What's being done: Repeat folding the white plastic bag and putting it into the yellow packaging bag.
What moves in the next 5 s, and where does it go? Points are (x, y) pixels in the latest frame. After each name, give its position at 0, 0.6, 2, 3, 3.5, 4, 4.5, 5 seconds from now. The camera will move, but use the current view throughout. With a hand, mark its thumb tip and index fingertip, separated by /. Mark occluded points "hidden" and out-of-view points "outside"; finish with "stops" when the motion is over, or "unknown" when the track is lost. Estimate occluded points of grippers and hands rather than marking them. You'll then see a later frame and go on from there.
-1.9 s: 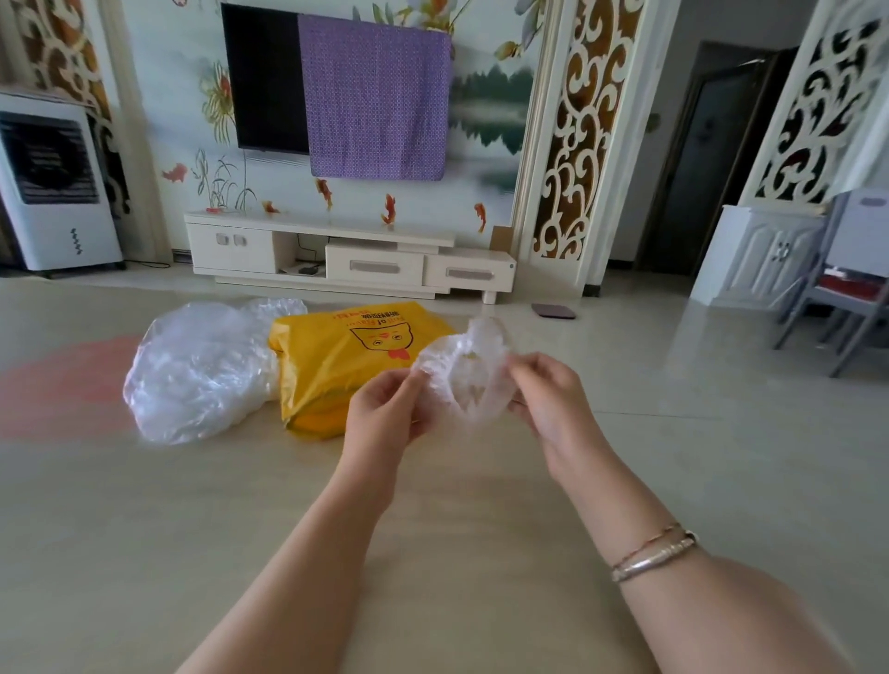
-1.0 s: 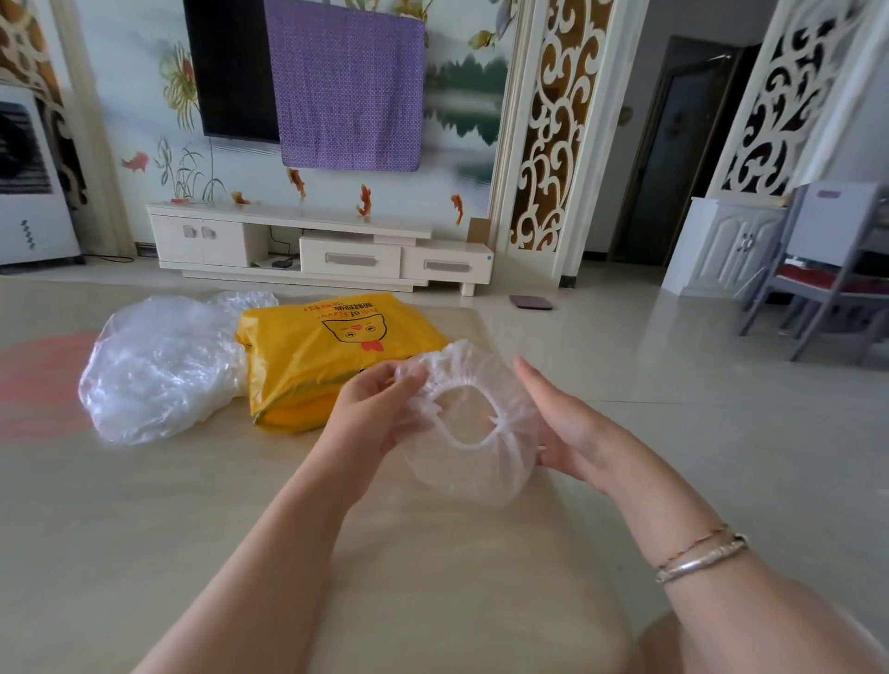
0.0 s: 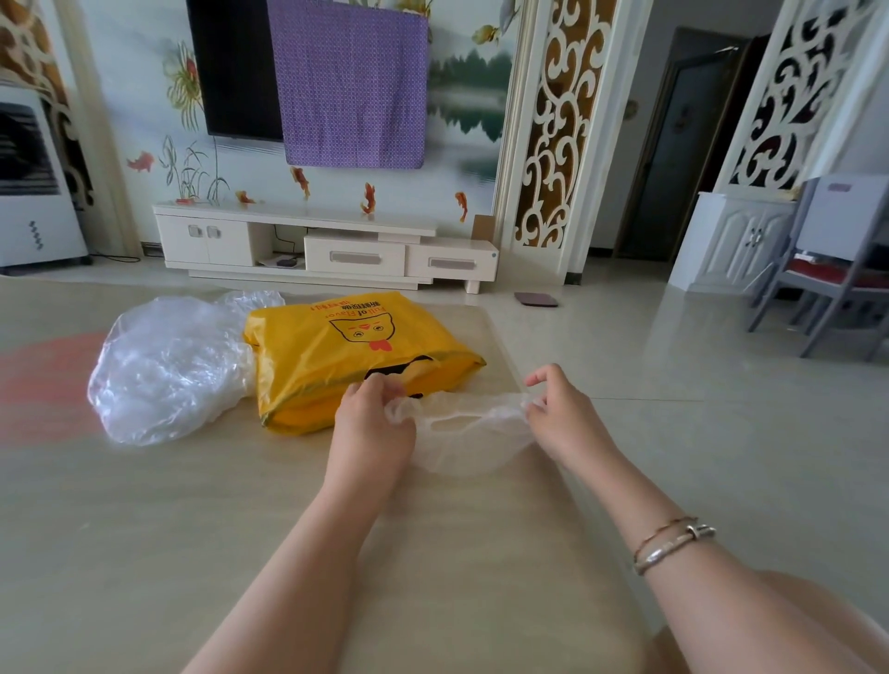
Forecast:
translucent white plastic bag: (467, 428) (463, 430) (471, 425) (463, 442) (474, 464) (458, 435) (454, 441) (458, 423)
left hand: (405, 411)/(403, 383) (468, 442)/(437, 391) (473, 434)/(446, 421) (388, 414)/(389, 410) (489, 391)/(479, 375) (436, 413)/(430, 388) (408, 424)/(421, 382) (427, 402)/(434, 415)
right hand: (531, 401)/(527, 382) (490, 428)/(494, 393) (514, 423)/(505, 434) (518, 423)/(537, 422) (524, 391)/(546, 400) (498, 428)/(485, 371) (478, 469)/(474, 467) (467, 415)/(478, 441)

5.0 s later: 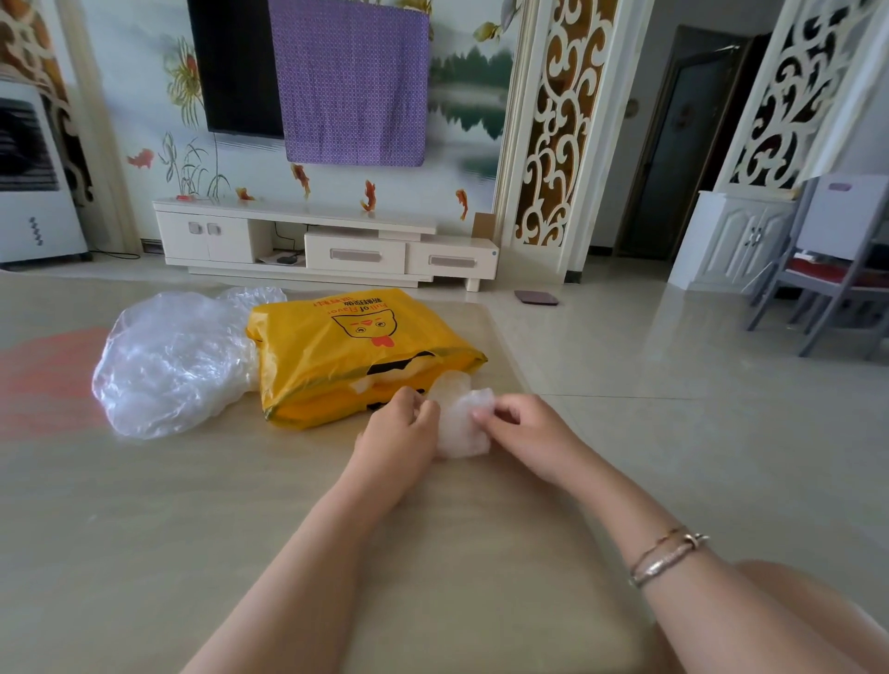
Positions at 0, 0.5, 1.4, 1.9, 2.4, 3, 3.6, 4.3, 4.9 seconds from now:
translucent white plastic bag: (460, 418) (452, 416) (461, 421) (452, 435) (455, 401) (349, 377) hidden hidden hidden
yellow packaging bag: (358, 354) (358, 354) (358, 354) (358, 354) (358, 354) (358, 354) (342, 342) (343, 349) (343, 349)
left hand: (429, 398)/(436, 411) (434, 427)/(420, 403) (468, 428)/(447, 426) (437, 413)/(417, 397) (440, 394)/(424, 374) (312, 395)/(305, 358) (284, 384)/(298, 364) (206, 393)/(222, 381) (97, 396)/(108, 367)
right hand: (468, 411)/(479, 437) (468, 424)/(454, 413) (479, 421)/(482, 414) (454, 418)/(457, 405) (476, 398)/(484, 380) (368, 394)/(336, 379) (317, 380)/(310, 370) (329, 375)/(305, 387) (196, 355)/(183, 341)

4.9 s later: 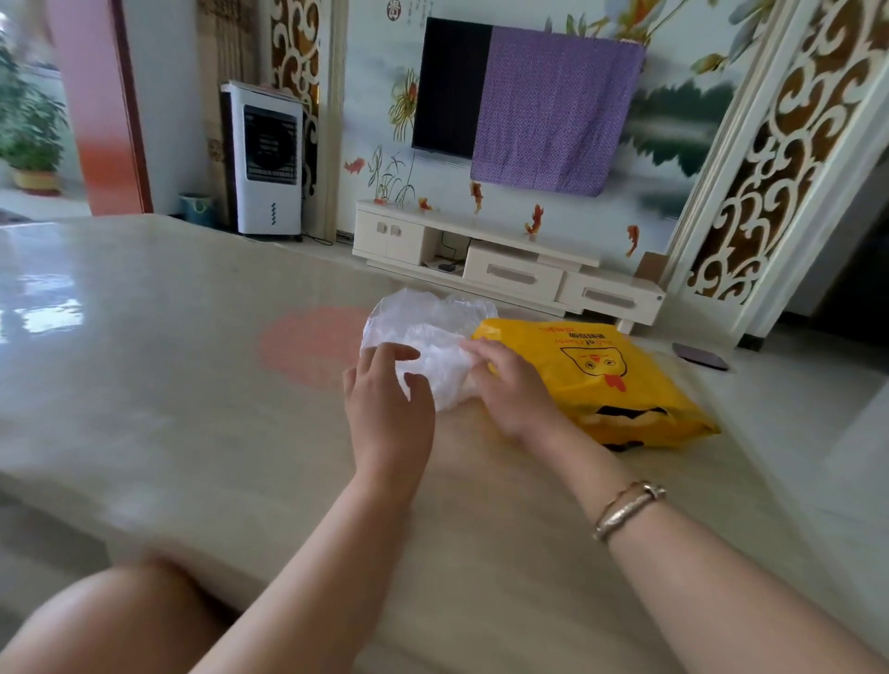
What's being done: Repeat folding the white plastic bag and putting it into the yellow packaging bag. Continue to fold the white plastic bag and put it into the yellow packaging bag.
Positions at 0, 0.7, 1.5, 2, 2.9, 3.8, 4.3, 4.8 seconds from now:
translucent white plastic bag: (442, 361) (696, 416) (743, 446) (775, 533) (730, 505) (721, 503) (718, 503) (741, 523)
left hand: (404, 374)/(415, 352) (711, 429)/(716, 419) (687, 440)/(668, 443) (745, 455)/(744, 481) (699, 435)/(666, 452) (690, 481)/(713, 466) (727, 512)/(688, 446) (739, 555)/(710, 488)
right hand: (473, 357)/(457, 341) (760, 447)/(727, 434) (796, 452)/(805, 454) (791, 455)/(786, 463) (794, 447)/(796, 491) (774, 485)/(779, 460) (731, 511)/(736, 462) (788, 561)/(766, 522)

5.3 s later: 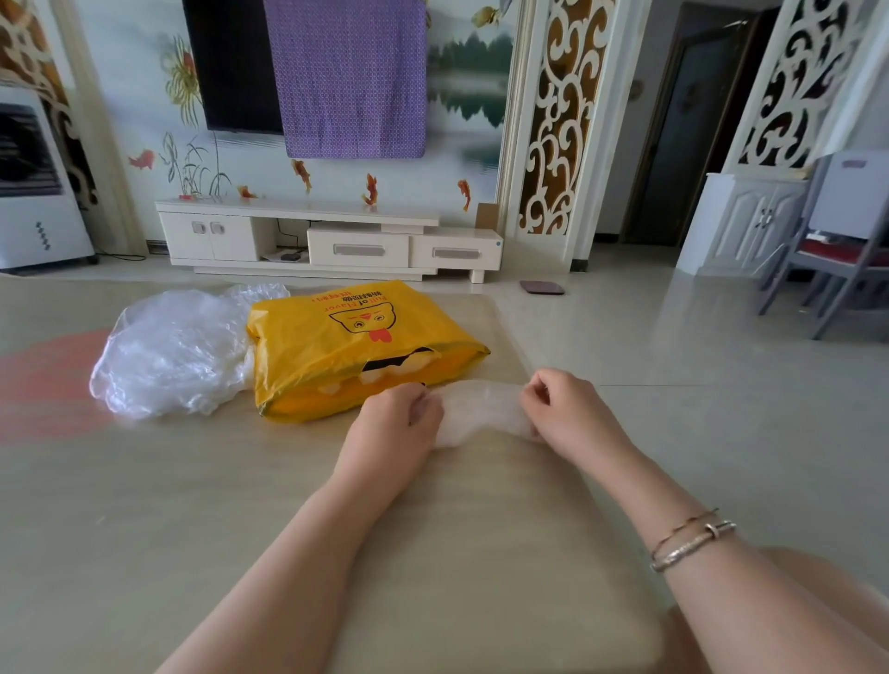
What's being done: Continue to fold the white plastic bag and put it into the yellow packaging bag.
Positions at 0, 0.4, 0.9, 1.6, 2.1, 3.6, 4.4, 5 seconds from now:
translucent white plastic bag: (481, 413) (475, 424) (469, 455) (439, 419) (447, 421) (436, 404) (437, 420) (405, 395)
left hand: (434, 394)/(436, 414) (417, 399)/(407, 396) (451, 340)/(467, 356) (430, 394)/(405, 366) (428, 391)/(433, 415) (445, 429)/(429, 382) (409, 407)/(398, 386) (307, 388)/(295, 376)
right hand: (526, 387)/(535, 409) (506, 392)/(534, 391) (505, 378)/(534, 392) (456, 469)/(442, 425) (449, 436)/(460, 442) (448, 417)/(456, 428) (446, 402)/(455, 394) (439, 395)/(429, 396)

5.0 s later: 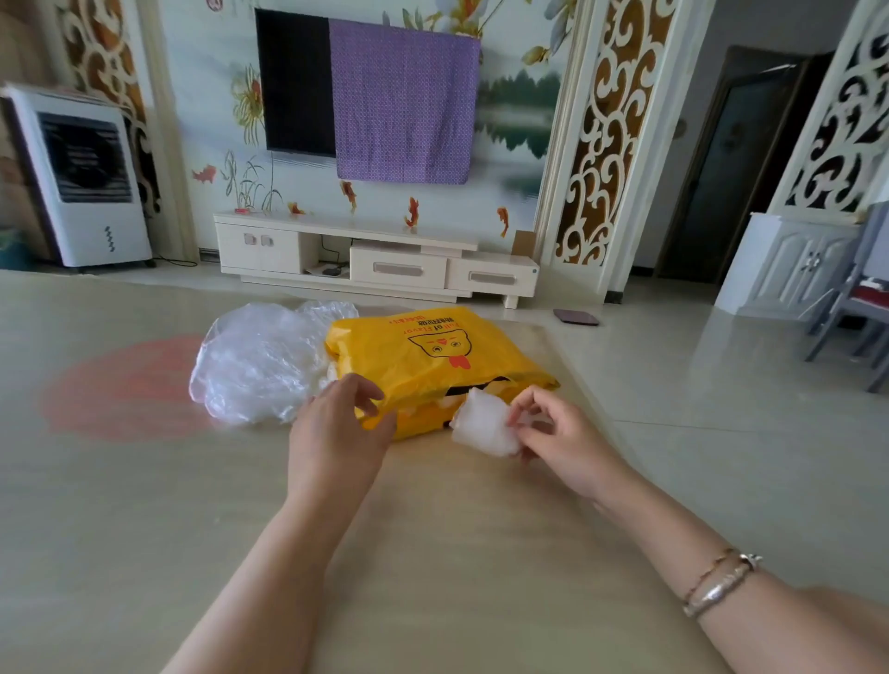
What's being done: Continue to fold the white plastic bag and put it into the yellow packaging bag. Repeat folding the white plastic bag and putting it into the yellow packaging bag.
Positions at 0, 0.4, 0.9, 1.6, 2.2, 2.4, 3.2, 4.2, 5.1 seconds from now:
translucent white plastic bag: hidden hidden hidden hidden (290, 333) (396, 343) (585, 429) (570, 453) (571, 464)
left hand: (395, 409)/(384, 397) (346, 407)/(346, 399) (340, 413)/(344, 401) (203, 424)/(224, 404) (226, 403)/(238, 378) (373, 361)/(374, 355) (544, 402)/(524, 406) (517, 399)/(515, 400) (573, 477)/(545, 418)
right hand: (517, 426)/(511, 426) (368, 411)/(359, 404) (399, 433)/(375, 412) (276, 375)/(265, 343) (322, 305)/(328, 320) (427, 322)/(432, 335) (617, 362)/(624, 376) (610, 417)/(602, 436) (586, 483)/(578, 432)

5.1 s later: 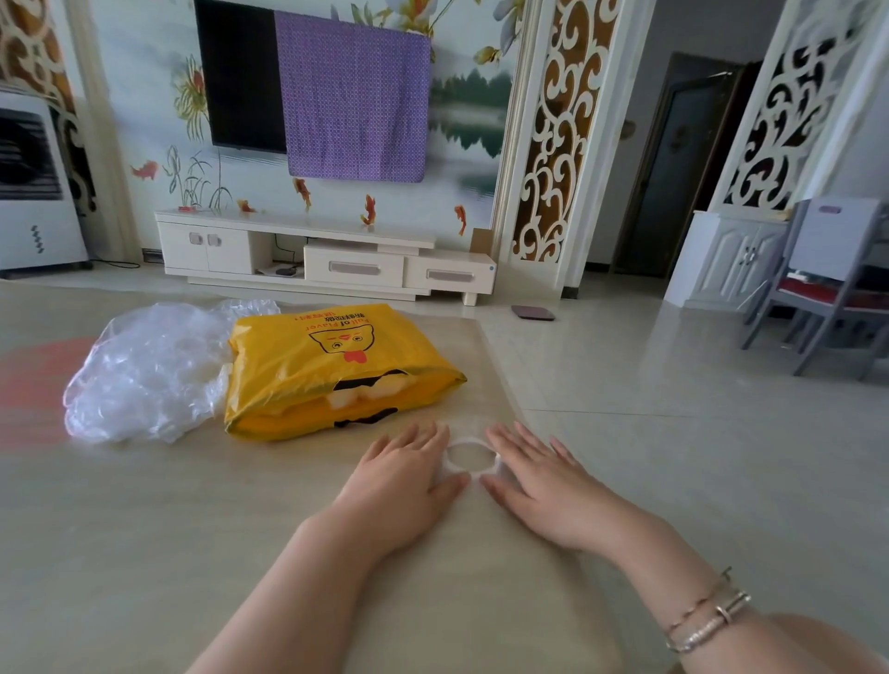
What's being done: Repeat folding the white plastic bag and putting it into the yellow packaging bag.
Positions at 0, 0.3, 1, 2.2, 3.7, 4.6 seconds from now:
translucent white plastic bag: (471, 454) (477, 463) (471, 444) (464, 450) (441, 460) (442, 437)
left hand: (468, 466)/(450, 410) (477, 469)/(459, 407) (455, 451)/(442, 443) (414, 430)/(393, 417) (405, 408)/(415, 391) (432, 443)/(415, 422)
right hand: (482, 472)/(483, 423) (482, 494)/(494, 419) (508, 432)/(514, 442) (508, 445)/(529, 455) (476, 487)/(457, 473) (457, 445)/(451, 425)

